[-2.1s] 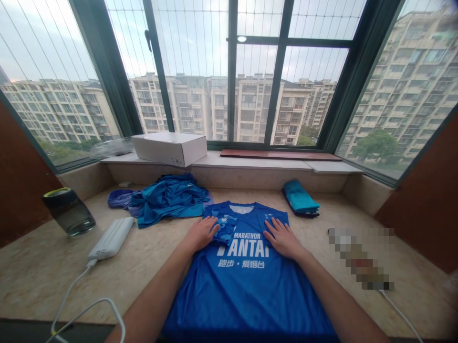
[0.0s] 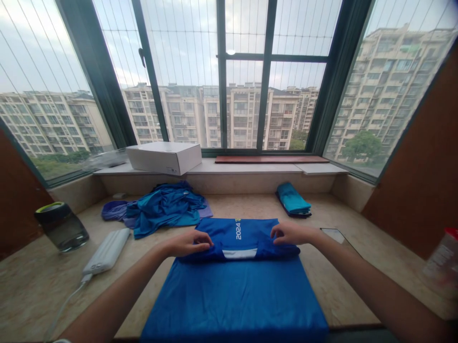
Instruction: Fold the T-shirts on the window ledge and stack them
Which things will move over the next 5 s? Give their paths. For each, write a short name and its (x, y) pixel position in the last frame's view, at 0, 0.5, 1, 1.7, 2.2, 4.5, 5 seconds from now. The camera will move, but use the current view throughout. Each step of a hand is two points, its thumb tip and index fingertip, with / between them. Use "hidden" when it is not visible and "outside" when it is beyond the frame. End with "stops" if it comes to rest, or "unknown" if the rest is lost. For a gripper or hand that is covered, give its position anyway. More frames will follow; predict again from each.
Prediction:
royal blue Yantai Marathon T-shirt: (235, 272) (236, 272) (237, 271) (236, 243) (238, 253) (242, 288) (245, 271)
left hand: (211, 250)/(211, 251) (201, 237)/(205, 252) (203, 224)/(208, 223) (189, 242)/(200, 241) (182, 288)/(195, 274) unknown
right hand: (275, 243)/(272, 241) (280, 250)/(275, 249) (277, 225)/(271, 221) (288, 242)/(282, 243) (291, 269)/(282, 260) (286, 307)/(275, 304) (263, 250)/(259, 239)

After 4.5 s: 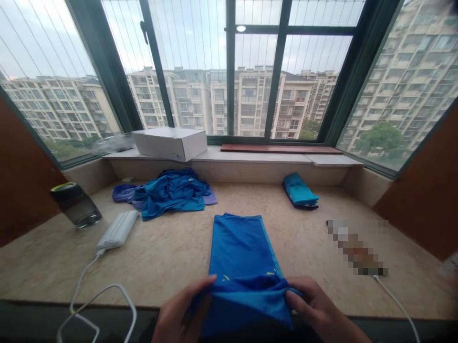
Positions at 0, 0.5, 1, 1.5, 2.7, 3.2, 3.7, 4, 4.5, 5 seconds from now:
royal blue Yantai Marathon T-shirt: (243, 272) (245, 256) (240, 244) (247, 260) (250, 253) (246, 219) (243, 214) (248, 222) (233, 215) (237, 214)
right hand: (286, 293)/(275, 289) (265, 238)/(262, 227) (257, 223)/(252, 212) (279, 325)/(258, 285) (267, 277)/(257, 258) (254, 221)/(251, 210) (249, 235)/(248, 213) (264, 223)/(253, 213) (262, 216)/(248, 220) (258, 219)/(255, 218)

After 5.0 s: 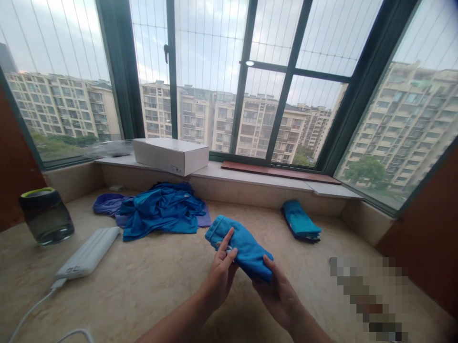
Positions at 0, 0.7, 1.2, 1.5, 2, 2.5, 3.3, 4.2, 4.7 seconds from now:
royal blue Yantai Marathon T-shirt: (242, 248) (291, 205) (302, 215) (302, 215) (309, 223) stops
teal blue Dalian Marathon T-shirt: (161, 212) (161, 212) (161, 212) (161, 212) (161, 212) (168, 214) (195, 258) (231, 310) (217, 293)
left hand: (236, 245)/(231, 228) (238, 242)/(243, 239) (240, 245)/(255, 252) (239, 245)/(253, 254) (225, 236)/(233, 237) (168, 211)/(166, 210) (203, 201)/(208, 201) (241, 265)/(246, 254) (211, 231)/(214, 218)
right hand: (263, 254)/(257, 251) (297, 200)/(300, 198) (310, 218)/(325, 214) (295, 225)/(296, 217) (276, 245)/(273, 236) (273, 260)/(267, 253) (248, 271)/(251, 239) (262, 260)/(254, 241) (250, 262)/(242, 251)

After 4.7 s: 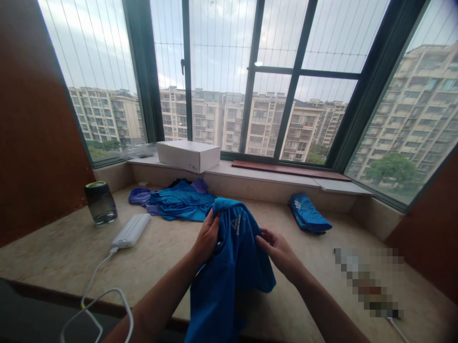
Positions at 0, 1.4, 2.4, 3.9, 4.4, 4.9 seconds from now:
teal blue Dalian Marathon T-shirt: (230, 257) (250, 244) (250, 272) (210, 266) (181, 259) (227, 250)
left hand: (225, 211)/(227, 204) (222, 213)/(222, 207) (210, 292)/(213, 294) (213, 219)/(209, 227) unknown
right hand: (256, 236)/(249, 231) (286, 197)/(287, 195) (291, 314)/(286, 317) (218, 264)/(218, 258) (254, 308)/(234, 302) (288, 215)/(286, 216)

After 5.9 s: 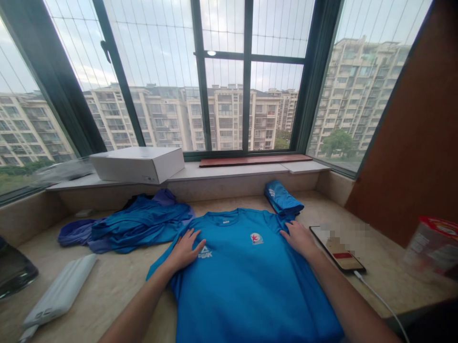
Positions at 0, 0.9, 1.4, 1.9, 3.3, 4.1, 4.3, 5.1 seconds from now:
teal blue Dalian Marathon T-shirt: (240, 281) (235, 288) (231, 286) (231, 284) (235, 284) (233, 265) (234, 252) (236, 280)
left hand: (204, 242)/(201, 231) (169, 240)/(172, 232) (155, 240)/(154, 238) (154, 244)/(152, 240) (203, 241)/(204, 231) (195, 203)/(197, 203) (193, 185)/(195, 183) (203, 229)/(207, 222)
right hand: (281, 230)/(283, 227) (297, 221)/(297, 221) (263, 220)/(259, 214) (252, 238)/(255, 225) (251, 233)/(250, 226) (260, 201)/(259, 200) (261, 183)/(260, 182) (252, 251)/(250, 255)

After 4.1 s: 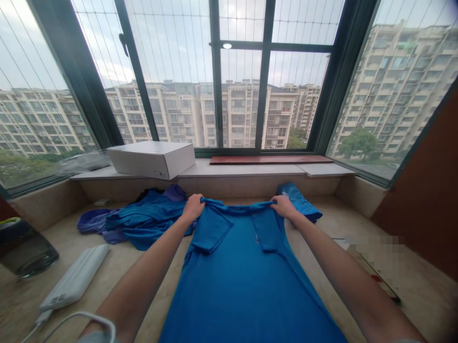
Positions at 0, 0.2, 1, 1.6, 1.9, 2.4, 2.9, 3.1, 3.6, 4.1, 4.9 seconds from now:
teal blue Dalian Marathon T-shirt: (240, 272) (242, 259) (243, 290) (241, 286) (238, 269) (240, 257) (238, 269) (241, 293) (234, 295) (230, 277) (232, 298)
left hand: (204, 202)/(205, 202) (202, 183)/(204, 181) (210, 230)/(215, 223) (200, 227)/(202, 226) (196, 196)/(197, 195) (185, 257)/(188, 260) (177, 281)/(182, 274) (179, 274)/(197, 264) (191, 263)/(203, 262) (155, 268)/(166, 264) outside
right hand: (272, 204)/(270, 203) (274, 185)/(273, 183) (263, 263)/(259, 265) (274, 227)/(270, 224) (280, 200)/(276, 199) (295, 261)/(286, 261) (290, 304)/(277, 291) (292, 287)/(287, 290) (269, 260)/(266, 243) (270, 238)/(268, 227) outside

